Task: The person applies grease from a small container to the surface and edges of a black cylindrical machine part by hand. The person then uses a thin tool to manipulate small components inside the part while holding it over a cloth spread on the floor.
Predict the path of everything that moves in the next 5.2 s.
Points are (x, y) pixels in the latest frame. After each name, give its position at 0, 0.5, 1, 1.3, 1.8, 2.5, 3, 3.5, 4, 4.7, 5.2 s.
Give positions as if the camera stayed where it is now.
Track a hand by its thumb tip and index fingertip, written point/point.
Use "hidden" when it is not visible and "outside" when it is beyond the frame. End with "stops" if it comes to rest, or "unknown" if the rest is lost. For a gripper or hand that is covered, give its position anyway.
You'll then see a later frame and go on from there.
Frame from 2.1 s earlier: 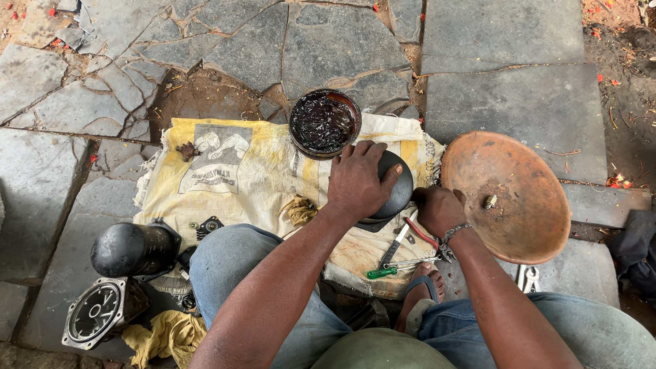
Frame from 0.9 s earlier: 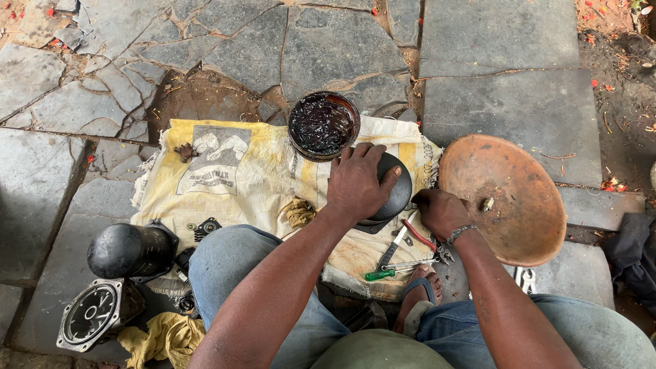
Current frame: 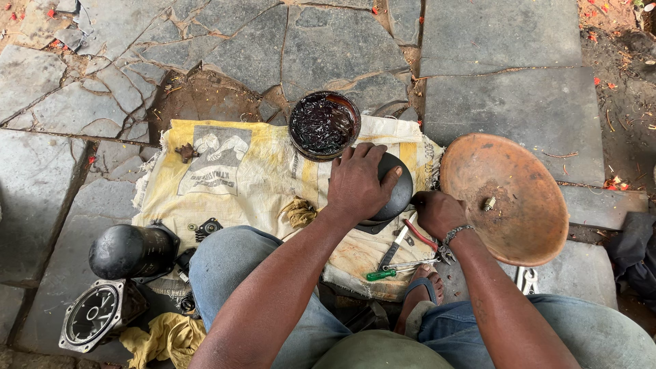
right hand: (417, 205)/(413, 203) (423, 209)/(420, 205) (414, 216)/(413, 215) (419, 206)/(415, 203) (424, 207)/(420, 203) (423, 208)/(420, 205) (414, 218)/(412, 217) (412, 216)/(410, 217) (421, 208)/(417, 205) stops

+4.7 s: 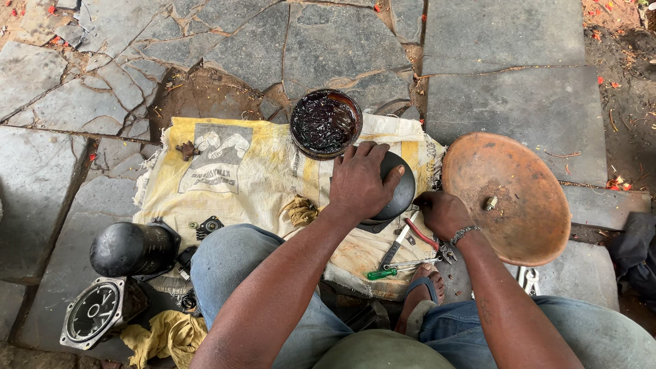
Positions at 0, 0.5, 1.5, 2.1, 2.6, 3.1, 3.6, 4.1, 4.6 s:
left hand: (400, 172)/(384, 148) (399, 171)/(383, 148) (400, 172)/(383, 148) (399, 171)/(383, 147) (399, 172)/(383, 148) (399, 173)/(381, 151) (410, 212)/(389, 148) (408, 213)/(388, 152) (405, 220)/(387, 153)
right hand: (423, 205)/(418, 203) (425, 209)/(421, 206) (416, 213)/(411, 207) (411, 215)/(408, 224) (413, 209)/(412, 204) (404, 226)/(404, 228) (399, 227)/(397, 238) (398, 226)/(394, 229) (403, 224)/(401, 234)

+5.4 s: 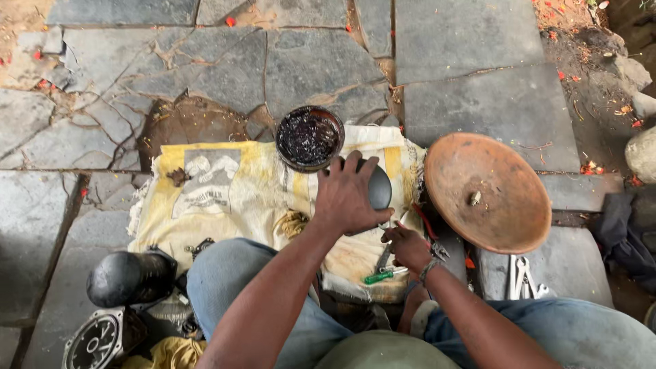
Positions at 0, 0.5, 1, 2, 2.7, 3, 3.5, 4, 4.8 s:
small silver wrench: (388, 230) (392, 226) (392, 233) (383, 233) (372, 254) (377, 248) (374, 242) (369, 246) (380, 291)
green-handled screwdriver: (381, 276) (381, 276) (381, 276) (381, 276) (381, 276) (381, 276) (381, 276) (381, 276) (364, 290)
left hand: (390, 216)/(373, 157) (393, 219)/(373, 158) (387, 210)/(373, 155) (386, 215)/(376, 158) (391, 218)/(386, 166) (389, 223)/(382, 165) (386, 220)/(377, 167) (384, 232)/(377, 166) (383, 216)/(380, 163)
right hand: (394, 236)/(387, 238) (390, 228)/(394, 228) (386, 235)/(392, 237) (384, 236)/(391, 240) (369, 249)/(376, 258) (380, 246)/(383, 257) (376, 243)/(383, 254) (364, 245)/(375, 260) (369, 293)/(372, 287)

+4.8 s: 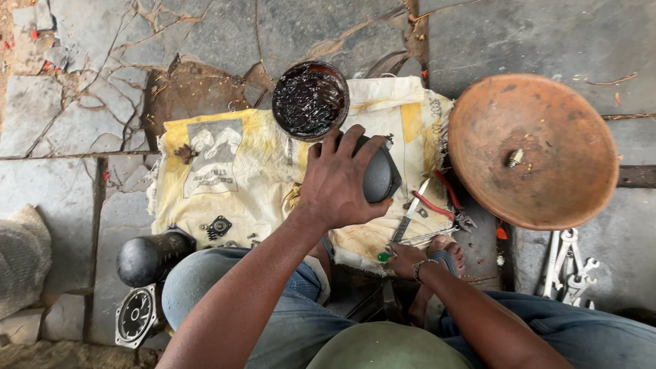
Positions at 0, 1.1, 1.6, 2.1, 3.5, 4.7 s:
black cylindrical machine housing: (367, 174) (357, 176) (356, 170) (357, 163) stops
small silver wrench: (403, 256) (418, 238) (415, 236) (422, 245) (399, 220) (400, 219)
green-handled screwdriver: (384, 257) (415, 244) (411, 246) (408, 249) (413, 244) hidden
left hand: (383, 204)/(379, 139) (386, 203)/(354, 133) (381, 213)/(360, 133) (408, 245)/(412, 247) (414, 232)/(416, 225) (413, 211)/(434, 216)
right hand: (391, 259)/(395, 251) (425, 256)/(427, 247) (419, 261)/(424, 253) (421, 264)/(425, 255) (406, 219)/(406, 225) (386, 228)/(395, 223)

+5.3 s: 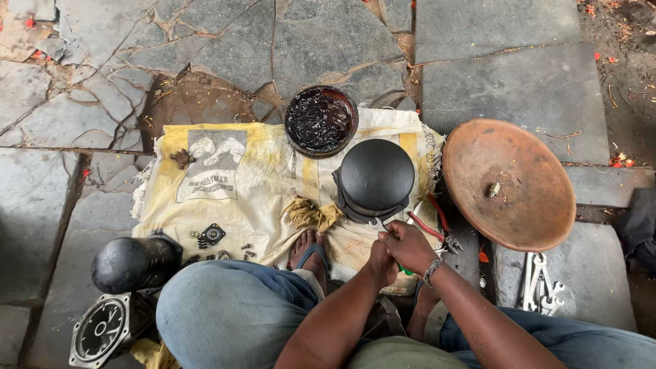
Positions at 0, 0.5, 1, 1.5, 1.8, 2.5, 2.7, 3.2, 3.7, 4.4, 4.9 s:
black cylindrical machine housing: (375, 179) (375, 179) (375, 179) (375, 179) (375, 179) (357, 182) (361, 181) (359, 191) (359, 191) (365, 184) (366, 200)
small silver wrench: (381, 228) (383, 230) (383, 223) (385, 224) (380, 223) (379, 239) (376, 234) (366, 227) (404, 215) (385, 211) (381, 237)
green-handled screwdriver: (405, 269) (392, 262) (394, 258) (398, 258) (403, 261) (396, 277) (394, 282) (389, 294) (367, 267) stops
left hand: (393, 233)/(403, 235) (388, 230)/(395, 238) (393, 227)/(398, 240) (397, 231)/(403, 236) (397, 227)/(409, 227) (386, 219)/(404, 225) (386, 221)/(402, 226) (397, 273)/(395, 282) (320, 191)/(285, 176) (379, 209)/(360, 148) (382, 231)/(373, 163)
right hand: (380, 236)/(383, 237) (393, 234)/(389, 235) (389, 222)/(390, 220) (392, 228)/(392, 226) (383, 228)/(385, 226) (379, 238)/(387, 240) (379, 240)/(385, 240) (371, 234)/(375, 235) (388, 227)/(381, 227) (386, 217)/(391, 218) (378, 226)/(381, 229)

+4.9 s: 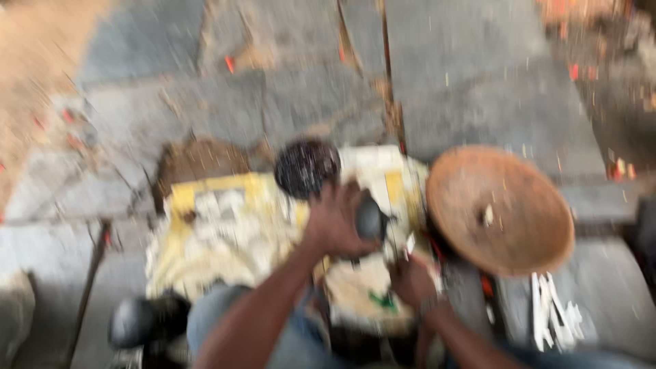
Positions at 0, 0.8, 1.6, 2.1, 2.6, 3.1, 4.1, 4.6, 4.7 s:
black cylindrical machine housing: (359, 218) (359, 198) (359, 202) (359, 205) (370, 204) (376, 199) (377, 207) (378, 199) (375, 199)
small silver wrench: (396, 252) (398, 203) (402, 205) (414, 207) (421, 194) (404, 203) (388, 233) (380, 248) (371, 249)
left hand: (380, 246)/(366, 182) (375, 225)/(366, 168) (377, 229)/(370, 169) (379, 228)/(366, 168) (375, 231)/(377, 172) (389, 229)/(386, 170) (391, 234)/(388, 179) (398, 229)/(387, 168) (398, 231)/(386, 169)
right hand: (391, 241)/(396, 244) (396, 208)/(406, 206) (406, 214)/(413, 215) (422, 217)/(420, 221) (427, 196)/(422, 202) (407, 200)/(416, 203) (401, 226)/(410, 221) (373, 245)/(373, 254) (362, 255)/(356, 266)

